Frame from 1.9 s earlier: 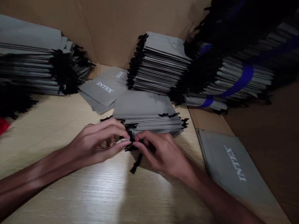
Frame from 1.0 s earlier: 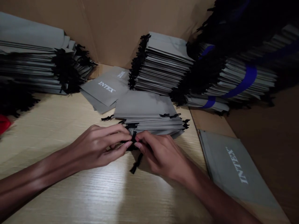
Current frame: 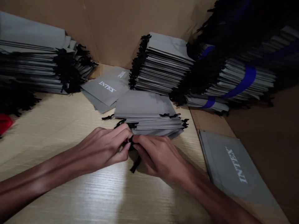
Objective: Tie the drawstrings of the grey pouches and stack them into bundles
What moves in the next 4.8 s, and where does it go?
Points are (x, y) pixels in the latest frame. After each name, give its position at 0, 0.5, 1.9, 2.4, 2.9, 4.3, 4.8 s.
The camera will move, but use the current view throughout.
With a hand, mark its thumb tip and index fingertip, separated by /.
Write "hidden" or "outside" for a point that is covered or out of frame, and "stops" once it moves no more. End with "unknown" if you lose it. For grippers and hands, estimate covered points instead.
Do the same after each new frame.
left hand: (127, 142)/(126, 145) (133, 139)/(129, 144) (136, 138)/(138, 137) (140, 138)/(137, 136) (140, 138)/(135, 137) (138, 141)/(134, 139) (137, 137)/(133, 136)
right hand: (138, 146)/(132, 147) (141, 143)/(135, 144) (141, 140)/(138, 140) (142, 138)/(140, 141) (142, 134)/(138, 135) (140, 140)/(137, 139) (140, 138)/(136, 138)

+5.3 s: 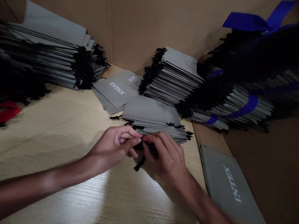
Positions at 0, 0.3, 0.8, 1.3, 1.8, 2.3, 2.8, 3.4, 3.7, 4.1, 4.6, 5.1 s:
left hand: (147, 141)/(142, 139) (146, 144)/(142, 141) (147, 146)/(141, 145) (141, 148)/(143, 152) (135, 155)/(135, 157) (137, 156)/(137, 158) (132, 156)/(131, 159) (141, 148)/(141, 147) (137, 154)/(137, 156) (140, 152)/(139, 149) (144, 153)/(137, 147) (137, 140)/(141, 137)
right hand: (147, 141)/(144, 141) (146, 142)/(142, 141) (145, 146)/(143, 145) (148, 149)/(144, 148) (143, 153)/(139, 152) (144, 154)/(140, 154) (143, 155)/(139, 155) (144, 149)/(143, 149) (144, 155)/(141, 153) (144, 152)/(142, 151) (141, 144)/(140, 141) (139, 141)/(140, 137)

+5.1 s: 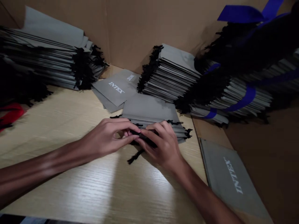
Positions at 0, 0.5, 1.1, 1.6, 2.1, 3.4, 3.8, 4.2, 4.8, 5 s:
left hand: (136, 136)/(140, 133) (136, 134)/(140, 133) (135, 137)/(135, 137) (136, 137)/(137, 135) (132, 135)/(130, 138) (137, 136)/(124, 145) (133, 132)/(121, 141) (128, 116)/(126, 126) (129, 121)/(126, 120) (125, 111)/(121, 113)
right hand: (138, 137)/(139, 133) (140, 135)/(139, 136) (143, 136)/(138, 139) (140, 136)/(138, 138) (139, 136)/(138, 139) (143, 138)/(135, 144) (135, 139)/(135, 140) (168, 121)/(163, 117) (145, 145)/(144, 136) (145, 141)/(143, 137)

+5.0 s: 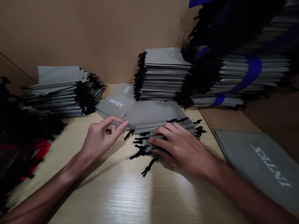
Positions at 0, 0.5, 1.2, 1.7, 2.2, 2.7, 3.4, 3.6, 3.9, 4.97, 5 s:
left hand: (126, 125)/(124, 127) (122, 124)/(119, 125) (128, 133)/(125, 130) (139, 146)/(140, 146) (153, 157)/(140, 156) (145, 147)/(143, 148) (137, 139)/(139, 136) (135, 141)/(136, 139) (143, 152)/(145, 153) (146, 143)/(142, 152) (146, 143)/(142, 153)
right hand: (153, 148)/(151, 144) (156, 152)/(154, 144) (160, 155)/(154, 146) (157, 141)/(154, 140) (159, 132)/(155, 133) (161, 129)/(157, 131) (158, 157)/(155, 145) (157, 144)/(157, 143) (162, 129)/(158, 131) (157, 145)/(154, 143) (155, 147)/(153, 143)

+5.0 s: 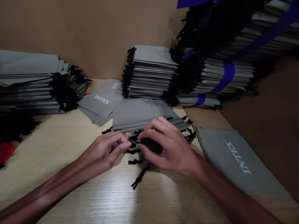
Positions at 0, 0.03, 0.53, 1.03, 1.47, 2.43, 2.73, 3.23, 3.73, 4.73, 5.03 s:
left hand: (131, 141)/(127, 151) (132, 142)/(127, 152) (133, 141)/(128, 150) (138, 153)/(133, 146) (133, 147)/(134, 153) (130, 151)/(134, 149) (132, 149)/(133, 147) (133, 148)/(130, 145) (135, 146)/(132, 143) (136, 145)/(132, 143) (132, 146)/(135, 142)
right hand: (142, 143)/(139, 141) (140, 145)/(138, 142) (137, 147)/(135, 147) (134, 150)/(135, 150) (134, 152)/(137, 149) (145, 146)/(136, 143) (138, 152)/(132, 146) (138, 150)/(132, 139) (137, 148)/(135, 135) (138, 148)/(137, 147) (139, 147)/(140, 150)

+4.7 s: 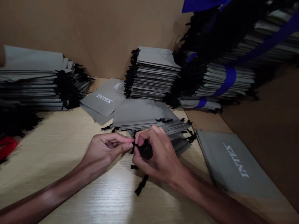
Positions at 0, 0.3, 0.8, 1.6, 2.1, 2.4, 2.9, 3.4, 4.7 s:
left hand: (138, 145)/(133, 142) (133, 145)/(136, 142) (132, 149)/(136, 153) (128, 149)/(130, 151) (124, 160)/(126, 159) (128, 158)/(128, 155) (124, 155)/(126, 151) (128, 150)/(124, 149) (127, 148)/(129, 144)
right hand: (139, 147)/(139, 147) (140, 147)/(141, 149) (141, 149)/(138, 157) (140, 150)/(139, 159) (137, 154)/(135, 165) (136, 155)/(140, 163) (138, 152)/(134, 150) (133, 150)/(130, 147) (138, 144)/(135, 146)

